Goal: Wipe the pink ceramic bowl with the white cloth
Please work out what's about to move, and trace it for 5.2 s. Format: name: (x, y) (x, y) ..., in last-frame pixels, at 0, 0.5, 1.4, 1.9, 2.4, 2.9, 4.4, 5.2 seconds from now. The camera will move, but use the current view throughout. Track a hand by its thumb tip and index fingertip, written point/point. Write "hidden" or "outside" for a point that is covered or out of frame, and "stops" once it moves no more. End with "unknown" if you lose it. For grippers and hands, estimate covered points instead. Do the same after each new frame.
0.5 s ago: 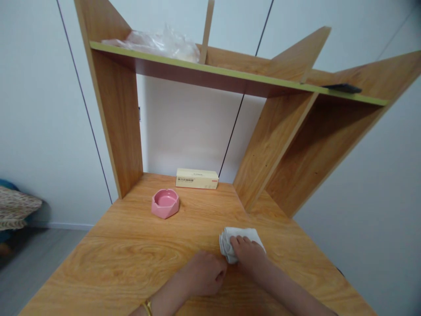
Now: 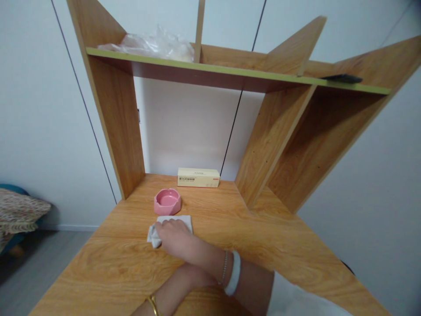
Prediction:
white cloth: (169, 228) (159, 231) stops
right hand: (163, 238)/(159, 233) (186, 210)/(185, 209) (212, 214)/(212, 205) (213, 216)/(212, 206) (212, 216)/(210, 207) stops

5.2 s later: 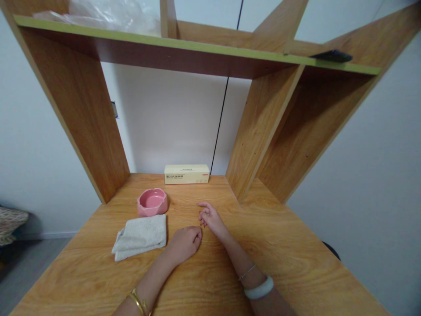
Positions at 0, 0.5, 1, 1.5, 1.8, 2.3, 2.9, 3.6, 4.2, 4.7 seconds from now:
pink ceramic bowl: (153, 202) (153, 202) (153, 202) (154, 202) (154, 203) (159, 204) (189, 212) (190, 210) (196, 205) (194, 212)
white cloth: (141, 236) (141, 236) (141, 236) (141, 237) (198, 212) (202, 209) (194, 207) (203, 208) (205, 214) (205, 216)
left hand: (197, 237)/(200, 243) (197, 236)/(201, 243) (193, 228)/(196, 238) (143, 196)/(147, 195) (140, 198)/(135, 200) (152, 202)/(150, 198) (179, 211)/(182, 197) (189, 217)/(180, 196) (199, 219)/(182, 193) (196, 221)/(185, 195)
right hand: (202, 216)/(198, 207) (202, 216)/(198, 207) (199, 217)/(193, 212) (155, 247)/(150, 236) (210, 212)/(204, 211) (210, 195)/(209, 198) (196, 208)/(199, 200) (203, 208)/(208, 194) (204, 205)/(204, 199) (205, 208)/(210, 195)

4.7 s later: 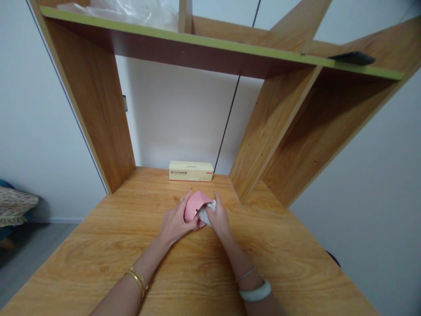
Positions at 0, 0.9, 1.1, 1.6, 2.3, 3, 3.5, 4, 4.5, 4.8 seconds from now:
pink ceramic bowl: (196, 208) (197, 201) (198, 200) (197, 208) (196, 209) (179, 196) (197, 200) (218, 202) stops
white cloth: (207, 213) (205, 215) (204, 216) (206, 214) (207, 214) (201, 239) (211, 248) (211, 248) (206, 248) (217, 246)
left hand: (198, 217)/(189, 191) (199, 215)/(184, 188) (199, 215)/(187, 189) (197, 217)/(190, 192) (195, 217)/(191, 197) (172, 195)/(171, 202) (190, 202)/(189, 199) (197, 214)/(196, 220) (200, 215)/(196, 230) (201, 217)/(197, 232)
right hand: (207, 205)/(213, 193) (210, 203)/(212, 193) (205, 203)/(205, 198) (209, 204)/(214, 192) (208, 203)/(219, 189) (203, 236)/(203, 235) (206, 197)/(202, 194) (229, 199)/(227, 202) (216, 273)/(212, 251) (249, 243)/(247, 241)

